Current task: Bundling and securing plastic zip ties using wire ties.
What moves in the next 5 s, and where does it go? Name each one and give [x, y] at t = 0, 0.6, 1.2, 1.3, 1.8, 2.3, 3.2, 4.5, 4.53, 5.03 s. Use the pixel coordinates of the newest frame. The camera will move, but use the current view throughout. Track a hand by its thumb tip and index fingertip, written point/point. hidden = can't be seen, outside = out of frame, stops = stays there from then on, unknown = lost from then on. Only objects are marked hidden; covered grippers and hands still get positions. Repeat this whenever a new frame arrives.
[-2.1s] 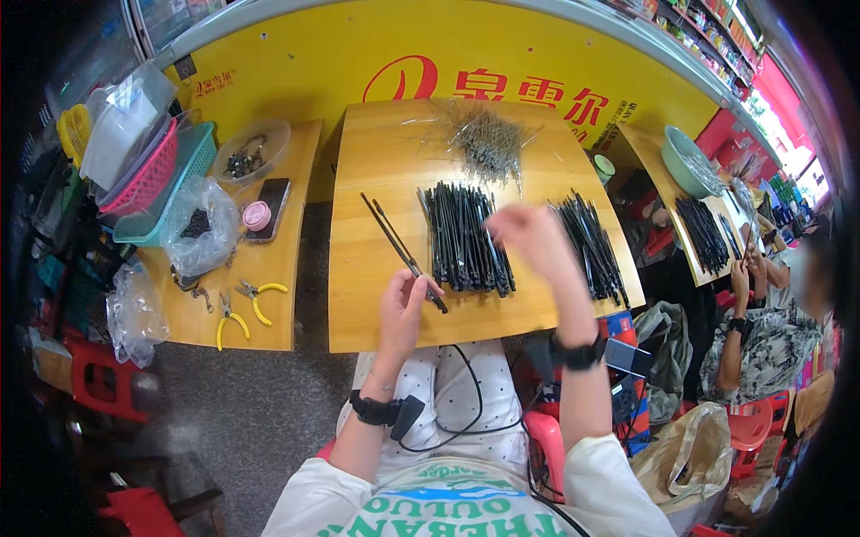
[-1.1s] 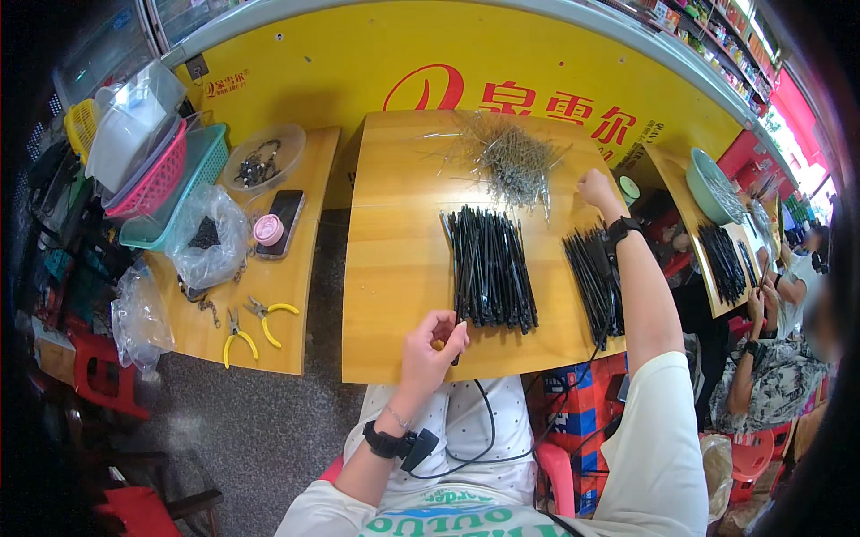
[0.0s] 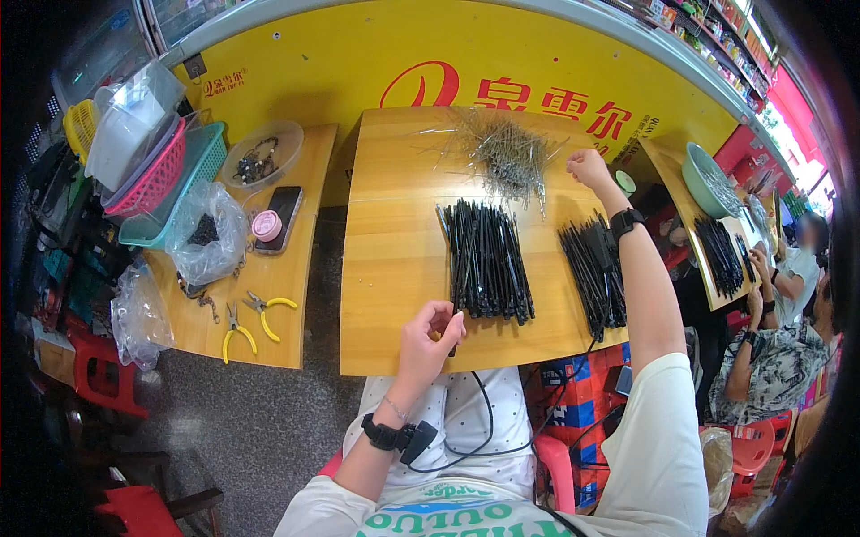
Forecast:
black hinged rod: [453, 285] [456, 284] [457, 282] [452, 282] [445, 325] [530, 366] [532, 368] [514, 341] [517, 342] [545, 356]
thin metal wire: hidden [557, 154] [585, 119] [552, 156] [726, 342] [656, 369] [602, 371] [578, 335] [571, 340] [544, 372]
left hand: [461, 317]/[457, 319] [462, 316]/[459, 316] [462, 311]/[457, 313] [458, 309]/[454, 309] [452, 362]/[449, 359] [503, 431]/[510, 396] [503, 415]/[503, 400] [500, 408]/[500, 393] [500, 408]/[500, 394] [506, 415]/[507, 400]
right hand: [568, 165]/[569, 170] [573, 163]/[574, 159] [595, 153]/[598, 147] [576, 150]/[577, 143] [675, 369]/[677, 342] [565, 435]/[575, 418] [529, 438]/[535, 423] [536, 387]/[536, 373] [538, 386]/[537, 371] [534, 388]/[529, 370]

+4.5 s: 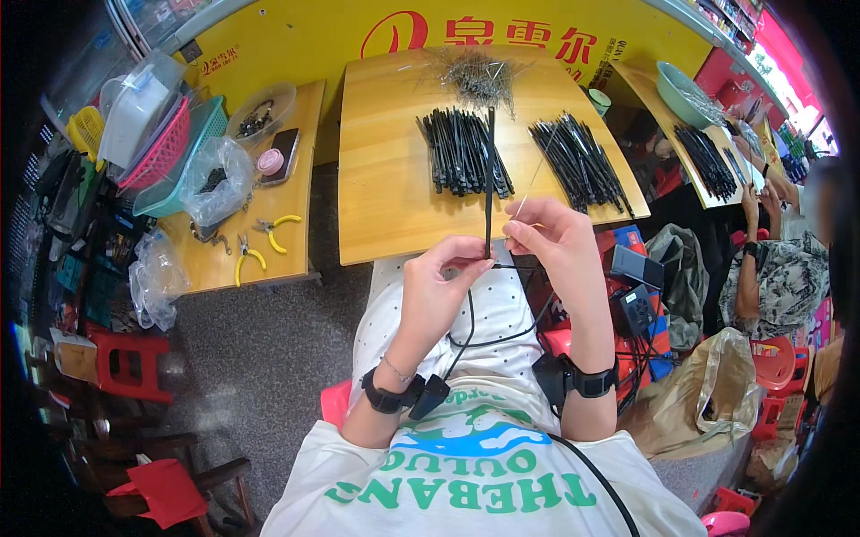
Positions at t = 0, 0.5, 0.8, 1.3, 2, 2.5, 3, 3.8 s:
black hinged rod: [489, 195] [517, 204] [519, 211] [466, 235] [515, 193] [517, 194] [526, 199] [560, 161]
thin metal wire: [533, 179] [518, 217] [519, 221] [546, 204] [536, 178] [538, 186] [545, 194] hidden
left hand: [485, 264]/[483, 249] [492, 269]/[490, 253] [494, 270]/[494, 256] [468, 246]/[458, 229] [496, 266]/[491, 248] [487, 258]/[482, 250] [490, 261]/[483, 256] [465, 216]/[453, 191]
right hand: [513, 227]/[511, 215] [510, 231]/[505, 220] [514, 230]/[507, 219] [510, 226]/[516, 218] [517, 221]/[522, 206] [523, 208]/[526, 200] [528, 212]/[535, 217] [555, 160]/[556, 154]

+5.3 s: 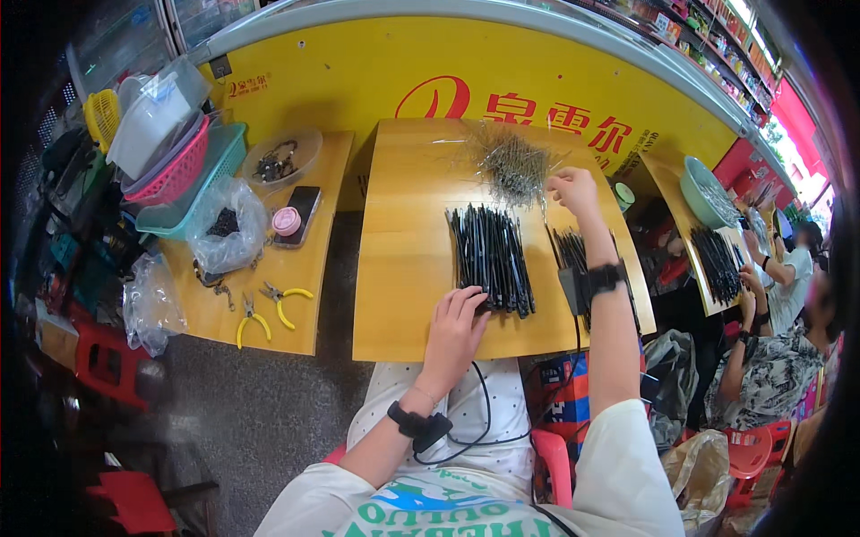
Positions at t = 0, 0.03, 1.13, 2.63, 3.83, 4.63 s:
black hinged rod: hidden hidden [422, 264] [545, 315] [493, 319] [516, 337]
thin metal wire: [543, 175] [540, 173] [630, 306] [593, 317] [552, 310] [529, 310]
left hand: [484, 319]/[481, 297] [482, 320]/[478, 299] [412, 292]/[408, 285] [502, 394]/[501, 377] [492, 382]/[491, 369] [493, 389]/[490, 376]
right hand: [547, 182]/[549, 184] [547, 181]/[547, 183] [596, 351]/[594, 346] [543, 365]/[544, 351] [529, 363]/[531, 351] [515, 357]/[512, 350]

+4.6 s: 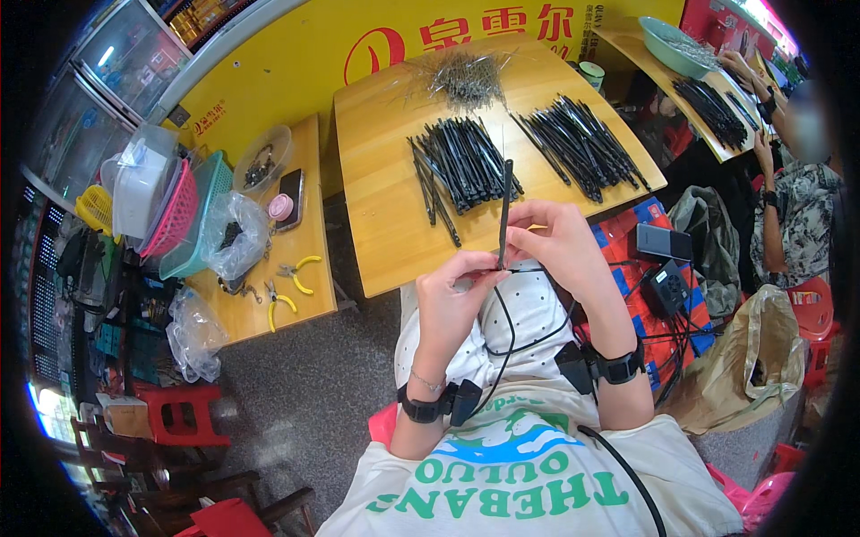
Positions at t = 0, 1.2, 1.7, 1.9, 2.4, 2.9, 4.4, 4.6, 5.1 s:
black hinged rod: [505, 215] [472, 246] [494, 197] [502, 199] [508, 192] [517, 202] [520, 193] [507, 192] [567, 134]
thin metal wire: [504, 181] [546, 184] [515, 184] [517, 179] [528, 176] [532, 184] [537, 173] hidden hidden
left hand: [500, 276]/[493, 263] [477, 253]/[465, 243] [500, 265]/[490, 253] [499, 265]/[491, 256] [502, 271]/[490, 259] [494, 268]/[484, 261] [499, 265]/[489, 268] [493, 264]/[481, 266] [448, 214]/[439, 204]
right hand: [506, 232]/[504, 228] [502, 224]/[506, 215] [508, 223]/[514, 200] [508, 225]/[515, 192] [511, 214]/[510, 204] [521, 202]/[516, 201] [518, 212]/[525, 219] [500, 224]/[497, 228] [569, 143]/[570, 129]

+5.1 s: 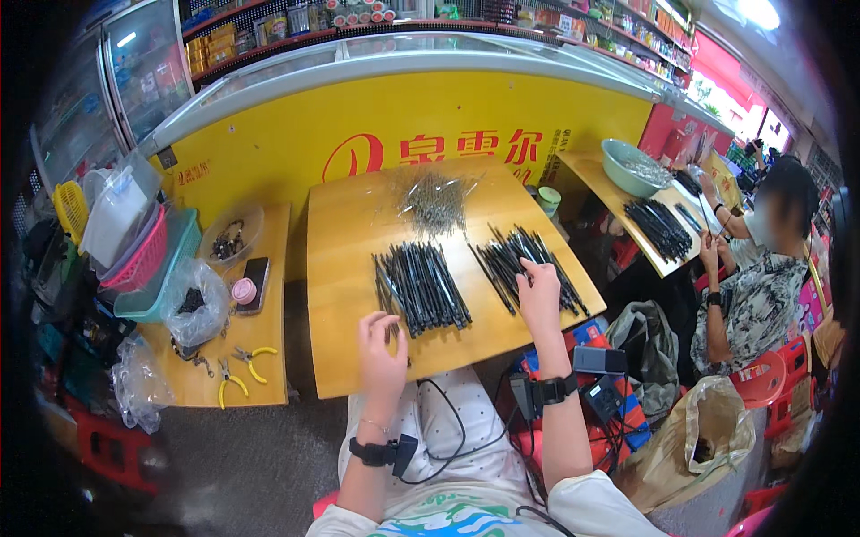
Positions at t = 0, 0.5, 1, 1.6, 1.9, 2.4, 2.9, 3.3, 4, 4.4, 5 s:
black hinged rod: [383, 298] [380, 312] [383, 312] [382, 311] [379, 310] [375, 309] [379, 298] [366, 288] [370, 281] [354, 302] [332, 312]
thin metal wire: hidden hidden hidden hidden hidden hidden [458, 231] [514, 300] [393, 293] [370, 299] [368, 277]
black hinged rod: [396, 322] [396, 322] [396, 322] [396, 322] [396, 322] [396, 322] [396, 322] [396, 322] [396, 322] [382, 345] [382, 324]
left hand: [402, 335]/[395, 324] [389, 337]/[381, 320] [394, 337]/[384, 322] [398, 335]/[386, 319] [393, 336]/[383, 319] [388, 333]/[379, 318] [381, 328]/[372, 316] [342, 319]/[342, 307] [351, 324]/[356, 307] [339, 330]/[340, 319] [304, 347]/[307, 338]
right hand: [518, 275]/[520, 261] [502, 269]/[502, 261] [473, 227]/[478, 227] [473, 220]/[480, 216] [486, 217]/[494, 214] [503, 215]/[509, 214] [467, 240]/[470, 236] [514, 342]/[516, 336] [386, 344]/[388, 338] [373, 333]/[375, 330] [372, 294]/[376, 291]

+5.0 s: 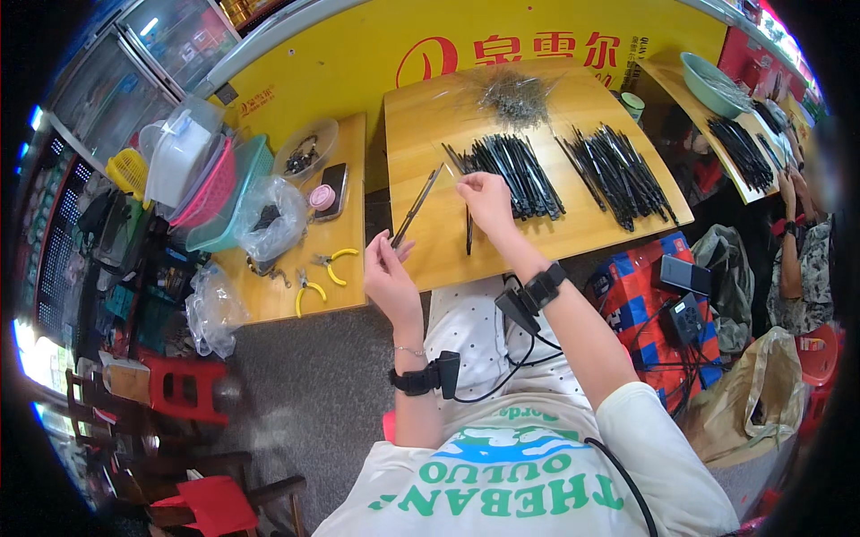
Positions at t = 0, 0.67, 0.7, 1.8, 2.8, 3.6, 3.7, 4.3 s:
black hinged rod: [417, 205] [498, 213] [520, 222] [551, 278] [577, 250] [606, 250] [606, 252] [596, 258]
thin metal wire: [453, 170] [609, 174] [614, 177] [627, 226] [601, 222] [594, 241] [591, 246] [582, 274]
left hand: [387, 241]/[390, 233] [502, 268]/[495, 244] [520, 275]/[512, 250] [552, 295]/[547, 268] [542, 299]/[544, 281] [558, 319]/[563, 302] stops
right hand: [458, 187]/[462, 185] [573, 243]/[569, 230] [579, 253]/[578, 238] [591, 288]/[594, 275] [581, 290]/[584, 282] [583, 280]/[578, 272] [583, 281]/[578, 272] [590, 277]/[584, 271]

